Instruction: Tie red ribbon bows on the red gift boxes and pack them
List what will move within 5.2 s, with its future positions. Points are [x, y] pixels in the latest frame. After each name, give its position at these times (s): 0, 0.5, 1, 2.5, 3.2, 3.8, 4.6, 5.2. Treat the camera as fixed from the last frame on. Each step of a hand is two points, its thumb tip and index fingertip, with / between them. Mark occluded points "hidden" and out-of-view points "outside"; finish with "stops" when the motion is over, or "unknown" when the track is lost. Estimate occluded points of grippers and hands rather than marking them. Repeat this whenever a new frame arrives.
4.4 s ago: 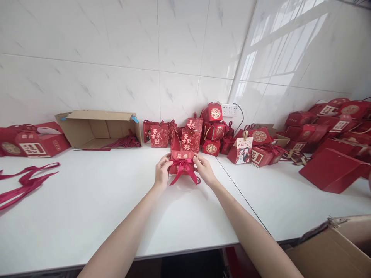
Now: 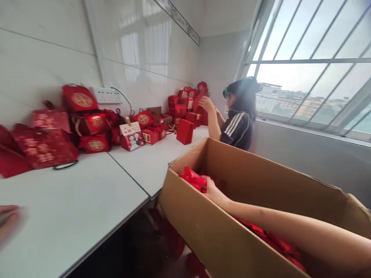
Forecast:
red floral gift box with gold characters: [46, 147] [46, 147] [46, 147] [53, 227] [47, 209] [39, 222] [38, 226] [39, 225]
right hand: [196, 189]/[199, 177] [175, 172]/[183, 177] unknown

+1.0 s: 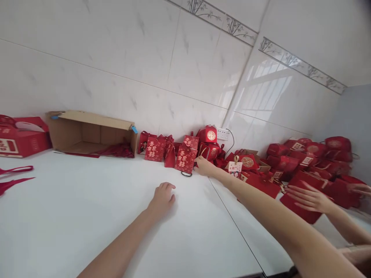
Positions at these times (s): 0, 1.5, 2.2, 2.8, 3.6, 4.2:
red floral gift box with gold characters: [185, 158] [186, 215] [184, 198] [186, 207] [187, 210] [187, 210]
left hand: [171, 196]/[176, 190] [190, 183]/[185, 182] [187, 184]/[183, 185] [191, 183]/[188, 183] [191, 187]/[198, 186] [190, 188]/[198, 184]

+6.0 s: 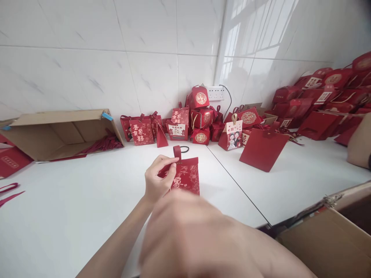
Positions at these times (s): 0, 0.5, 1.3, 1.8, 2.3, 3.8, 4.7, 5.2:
red floral gift box with gold characters: [184, 178] [180, 185] [176, 185] [179, 185] [179, 181] [175, 158] [173, 130] [170, 134]
left hand: [175, 165]/[179, 161] [175, 165]/[180, 161] [175, 165]/[179, 162] [174, 165]/[179, 163] [172, 165]/[170, 152] [163, 155]/[163, 151] [183, 186]/[183, 170] [186, 186]/[185, 174]

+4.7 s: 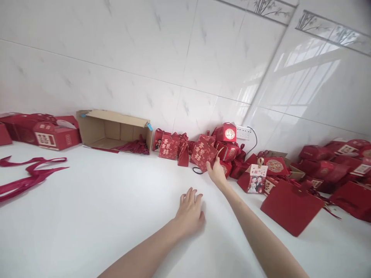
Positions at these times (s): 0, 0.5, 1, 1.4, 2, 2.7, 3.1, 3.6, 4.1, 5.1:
red floral gift box with gold characters: [204, 154] [196, 156] [192, 155] [192, 155] [194, 154] stops
red floral gift box with gold characters: [169, 147] [169, 147] [169, 147] [169, 147] [169, 147] [163, 148] [191, 169] [192, 197] [193, 207] [194, 209]
black ring: [198, 170] [198, 170] [195, 171] [199, 179] [194, 195] stops
left hand: [200, 213]/[201, 196] [204, 214]/[202, 200] [203, 215]/[203, 203] [203, 215]/[203, 204] [203, 214]/[203, 205] [204, 208]/[201, 209] [207, 206]/[205, 208] [193, 177]/[191, 179] [207, 182]/[202, 181] [200, 187]/[213, 177]
right hand: [208, 162]/[210, 158] [202, 160]/[203, 157] [195, 171]/[197, 174] [195, 180]/[197, 184] [194, 169]/[196, 166] [166, 144]/[166, 138] [201, 158]/[210, 147] [207, 183]/[207, 183] [208, 193]/[211, 191] [208, 190]/[209, 189]

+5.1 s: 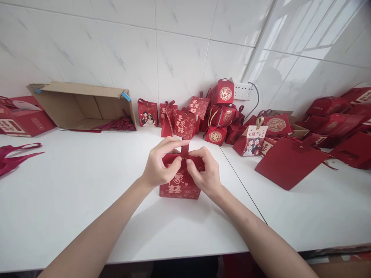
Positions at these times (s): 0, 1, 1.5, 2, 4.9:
red floral gift box with gold characters: [180, 179] [202, 155] [200, 163] [196, 159] hidden
left hand: [178, 157]/[192, 144] [183, 154]/[181, 133] [200, 172]/[188, 143] [194, 161]/[181, 143] unknown
right hand: [189, 159]/[189, 158] [220, 141]/[219, 141] unknown

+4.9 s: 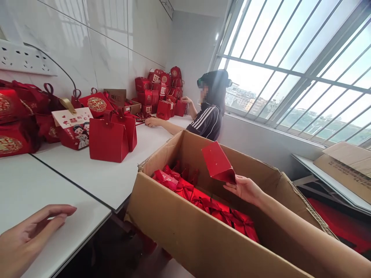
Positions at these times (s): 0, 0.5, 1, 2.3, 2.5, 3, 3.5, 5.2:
plain red gift box with window: [108, 141] [108, 141] [108, 141] [34, 221] [28, 225] [16, 243] [16, 243] [210, 164]

